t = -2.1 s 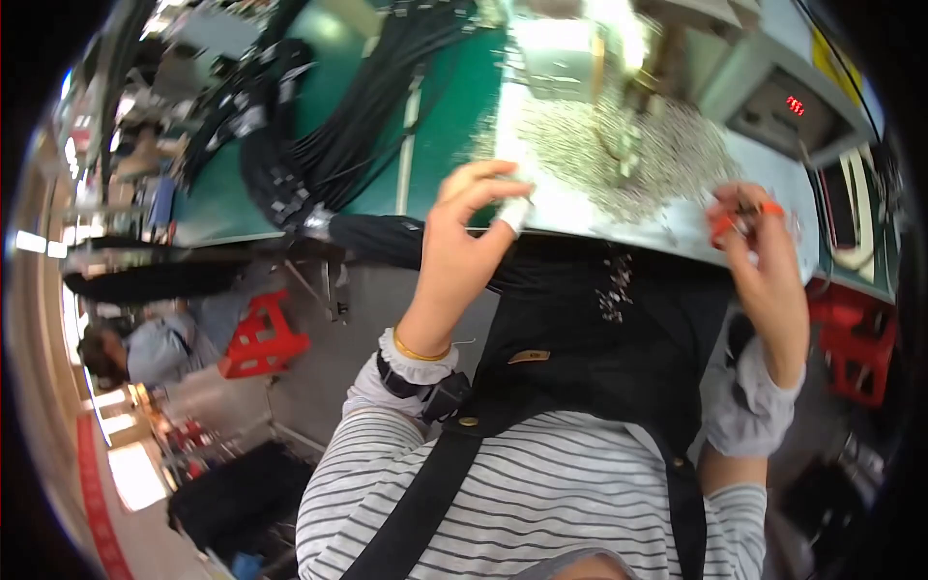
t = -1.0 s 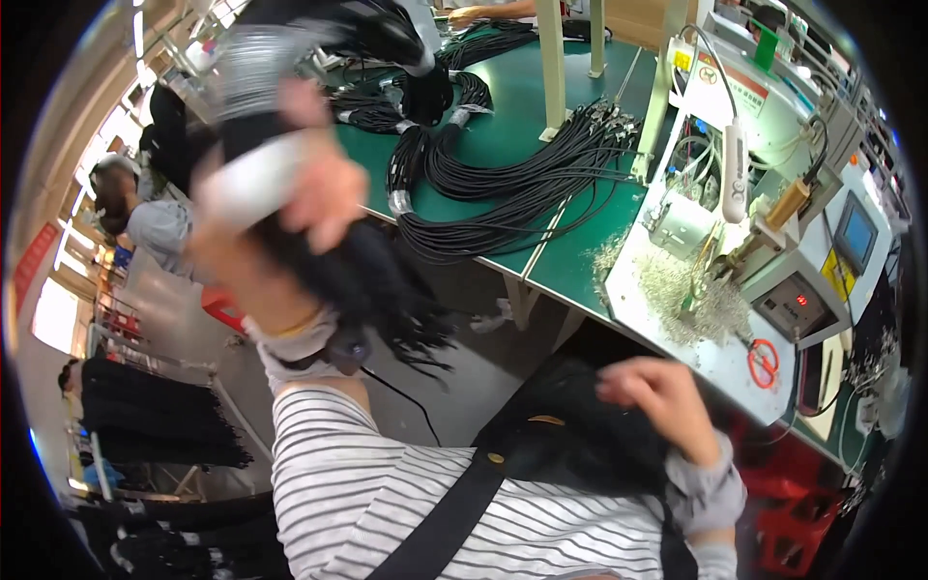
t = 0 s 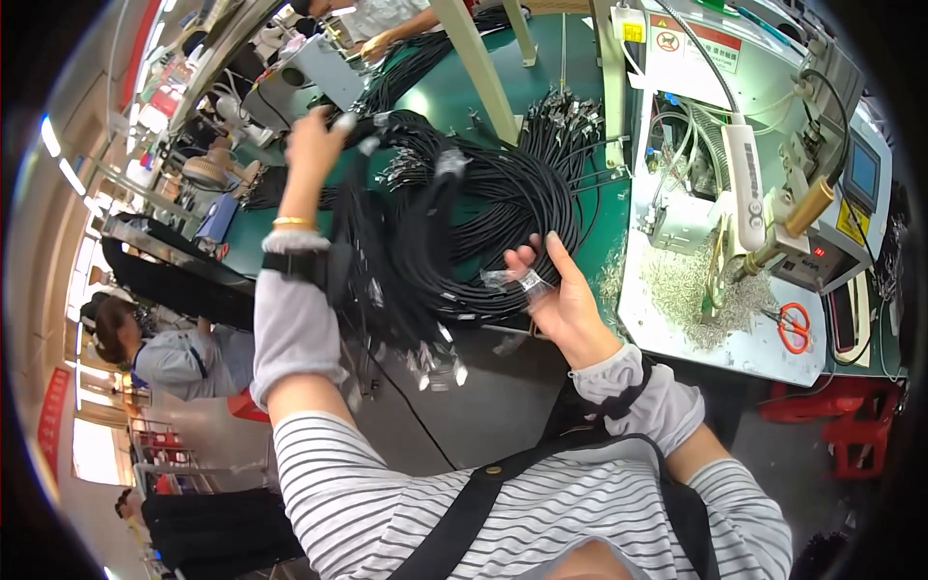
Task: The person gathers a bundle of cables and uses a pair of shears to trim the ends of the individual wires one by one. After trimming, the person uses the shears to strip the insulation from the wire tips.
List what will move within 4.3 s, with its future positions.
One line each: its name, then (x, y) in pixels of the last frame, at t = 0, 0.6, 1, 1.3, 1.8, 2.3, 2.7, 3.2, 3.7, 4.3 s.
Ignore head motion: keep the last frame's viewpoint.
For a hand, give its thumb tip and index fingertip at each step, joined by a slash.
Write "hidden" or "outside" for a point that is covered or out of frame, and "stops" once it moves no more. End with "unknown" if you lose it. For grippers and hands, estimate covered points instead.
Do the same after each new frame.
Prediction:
bundle of black cables: (428, 225) (418, 213) (546, 290) (487, 313) (464, 295) (491, 291) (485, 305) (527, 280) (499, 268) (390, 310)
left hand: (338, 118)/(328, 109) (391, 70)/(438, 77) (460, 80)/(451, 67) (400, 260)/(390, 239) (369, 218)/(367, 207) (567, 238)/(563, 214) (551, 260)/(549, 245) (563, 214)/(571, 222) (468, 166)/(499, 180) (274, 267)/(278, 238)
right hand: (537, 241)/(527, 243) (445, 340)/(458, 290) (520, 293)/(521, 303) (540, 268)/(535, 288) (509, 298)/(483, 309) (576, 374)/(560, 372) (593, 384)/(576, 390) (568, 313)/(561, 284) (536, 304)/(528, 260) (540, 298)/(537, 261)

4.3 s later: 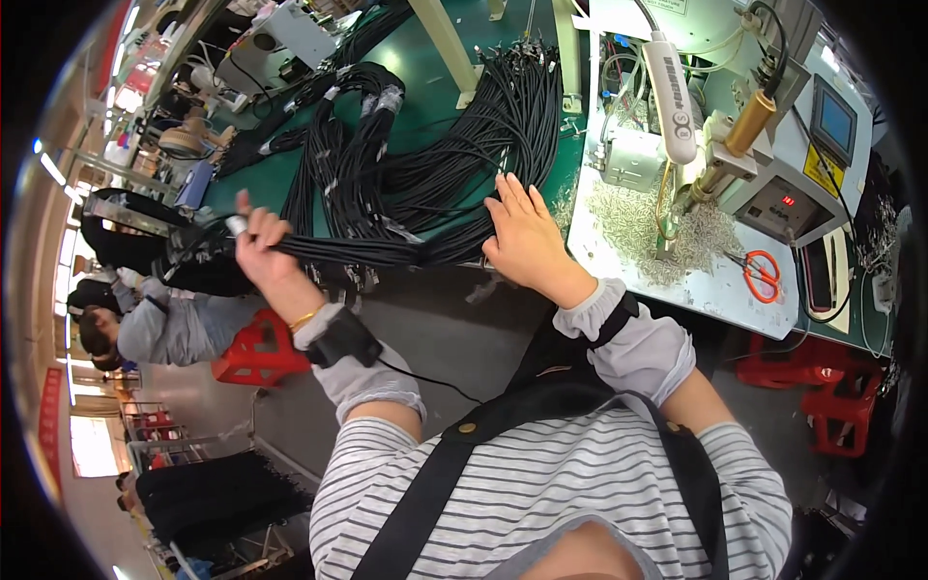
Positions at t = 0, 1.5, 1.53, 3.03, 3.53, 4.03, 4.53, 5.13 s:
orange-handled shears: (757, 271) (757, 271) (757, 271) (798, 327) (799, 308) (791, 367) (798, 339) (870, 170)
bundle of black cables: (348, 251) (484, 307) (479, 303) (613, 296) (621, 294) (686, 306) (655, 326) (620, 309)
black machine power cord: (835, 183) (835, 183) (835, 183) (835, 183) (835, 183) (812, 256) (759, 283) (838, 122)
left hand: (242, 219)/(245, 191) (494, 281)/(492, 247) (494, 279)/(492, 246) (631, 302)/(629, 302) (634, 306)/(636, 302) (687, 336)/(693, 332) (663, 343)/(664, 339) (645, 336)/(645, 331)
right hand: (493, 236)/(490, 200) (538, 318)/(537, 315) (545, 318)/(539, 311) (800, 308)/(806, 298) (802, 297)/(807, 287) (794, 332)/(799, 316) (793, 296)/(807, 270) (862, 170)/(864, 168)

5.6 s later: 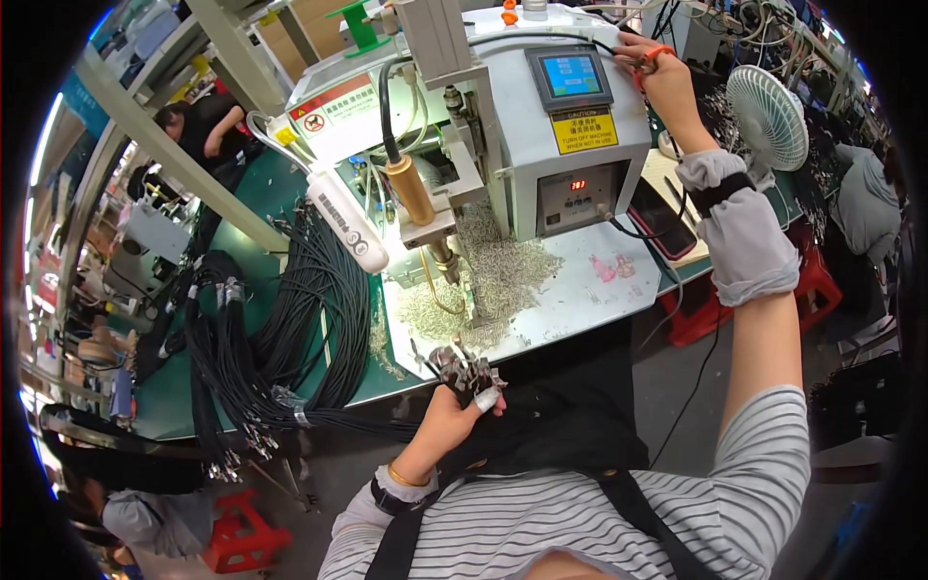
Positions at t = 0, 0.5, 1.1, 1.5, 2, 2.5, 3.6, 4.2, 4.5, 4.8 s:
orange-handled shears: (647, 61) (553, 377) (514, 398) (531, 366) (535, 400) (534, 386) (501, 392) (498, 292) (490, 290) (490, 290)
bundle of black cables: (467, 383) (501, 375) (466, 386) (456, 380) (439, 384) (441, 382) (426, 373) (424, 312) stops
black machine power cord: (606, 48) (669, 228) stops
left hand: (496, 390)/(500, 389) (506, 391)/(505, 375) (496, 389)/(497, 366) (488, 385)/(490, 372) (477, 388)/(479, 374) (485, 383)/(476, 366) (467, 372)/(463, 361) (450, 304)/(451, 299) stops
right hand: (630, 55)/(623, 44) (516, 408)/(488, 337) (479, 418)/(465, 356) (498, 356)/(493, 346) (504, 372)/(501, 366) (503, 372)/(505, 363) (480, 400)/(513, 399) (482, 297)/(487, 306) (475, 299)/(477, 303) (475, 299)/(476, 303)

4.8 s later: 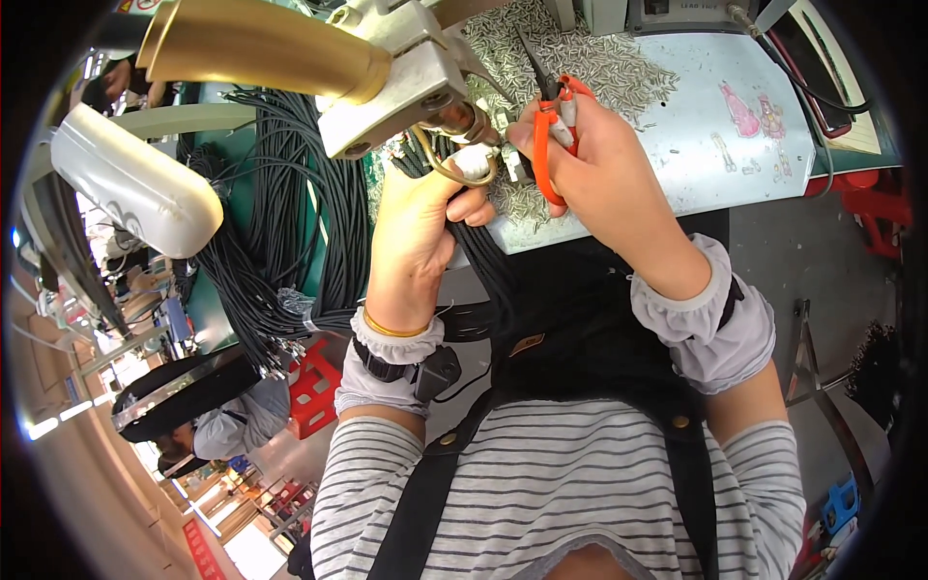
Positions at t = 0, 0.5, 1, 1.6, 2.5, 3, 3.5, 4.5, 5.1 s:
orange-handled shears: (550, 119) (599, 175) (570, 319) (601, 295) (606, 242) (569, 274) (562, 124) (604, 165) (618, 246)
bundle of black cables: (428, 162) (432, 225) (432, 264) (433, 264) (441, 269) (435, 273) (427, 166) (428, 218) (469, 273)
left hand: (473, 149)/(477, 137) (484, 202)/(488, 187) (498, 273)/(498, 225) (504, 272)/(502, 242) (522, 266)/(511, 244) (513, 262)/(506, 241) (479, 149)/(479, 139) (490, 205)/(492, 184) (540, 274)/(529, 238)
right hand: (525, 137)/(526, 140) (542, 176)/(549, 178) (545, 243)/(522, 225) (546, 261)/(538, 247) (552, 249)/(554, 250) (545, 281)/(583, 284) (535, 136)/(543, 148) (550, 175)/(552, 164) (559, 237)/(569, 231)

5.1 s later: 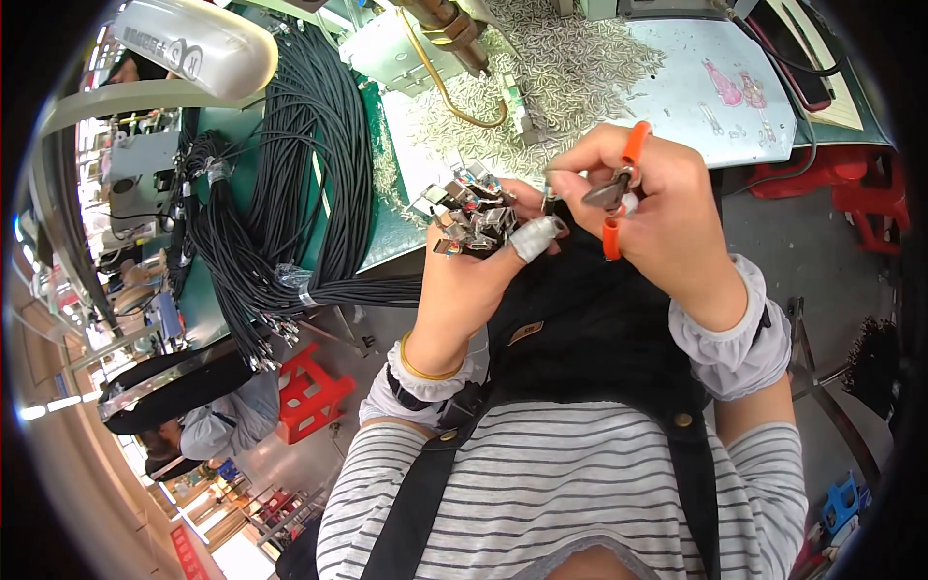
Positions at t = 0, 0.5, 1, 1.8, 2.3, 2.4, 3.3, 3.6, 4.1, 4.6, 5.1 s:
orange-handled shears: (621, 188) (583, 268) (594, 271) (566, 248) (585, 244) (596, 167) (549, 87) (570, 102) (584, 148) (620, 219) (588, 238)
bundle of black cables: (476, 225) (455, 224) (449, 211) (433, 236) (434, 184) (426, 150) (436, 128) (437, 145) (458, 205) (436, 212) (460, 226)
left hand: (546, 224)/(534, 191) (508, 229)/(510, 185) (511, 225)/(516, 203) (500, 223)/(494, 203) (494, 174)/(490, 163) (483, 132)/(484, 131) (480, 115)/(475, 116) (481, 127)/(490, 122) (524, 212)/(532, 185) (513, 219)/(509, 193) (520, 214)/(508, 196)
right hand: (565, 182)/(574, 176) (550, 195)/(543, 188) (552, 211)/(549, 203) (538, 267)/(583, 252) (541, 240)/(564, 263) (552, 170)/(563, 196) (530, 101)/(528, 107) (531, 106)/(538, 115) (536, 172)/(533, 170) (558, 207)/(548, 187) (556, 197)/(553, 183)

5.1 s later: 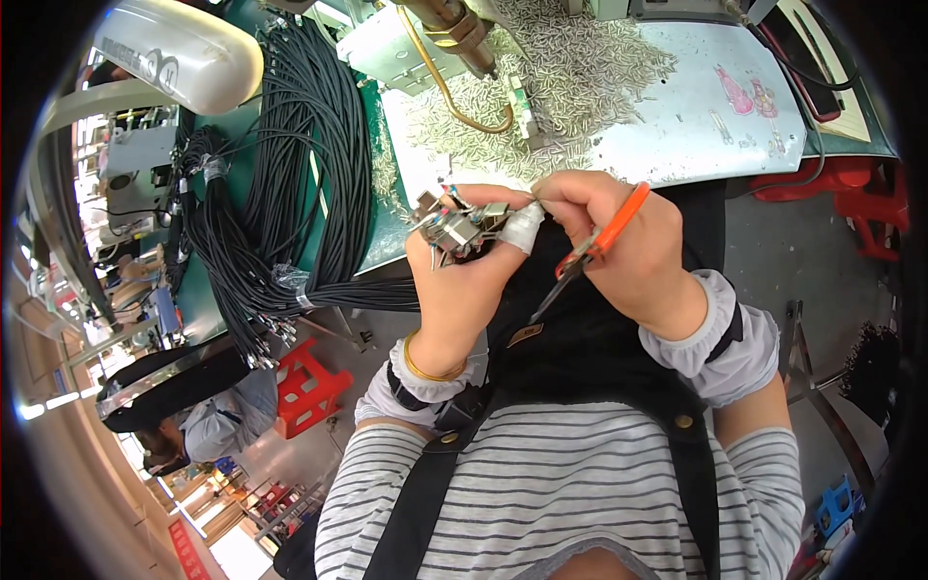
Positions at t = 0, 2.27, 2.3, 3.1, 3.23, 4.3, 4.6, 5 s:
orange-handled shears: (592, 246) (603, 154) (601, 162) (632, 240) (629, 240) (608, 233) (574, 243) (589, 102)
bundle of black cables: (461, 232) (438, 203) (448, 210) (453, 227) (454, 217) (441, 236) (444, 225) (436, 135)
left hand: (523, 220)/(511, 202) (503, 188)/(505, 164) (509, 198)/(511, 172) (527, 229)/(525, 192) (526, 223)/(524, 191) (520, 225)/(502, 202) (517, 215)/(503, 193) (489, 119)/(488, 111)
right hand: (560, 204)/(557, 190) (550, 150)/(559, 154) (546, 160)/(554, 163) (574, 205)/(568, 191) (573, 209)/(569, 191) (568, 242)/(603, 230) (548, 255)/(592, 251) (565, 108)/(573, 115)

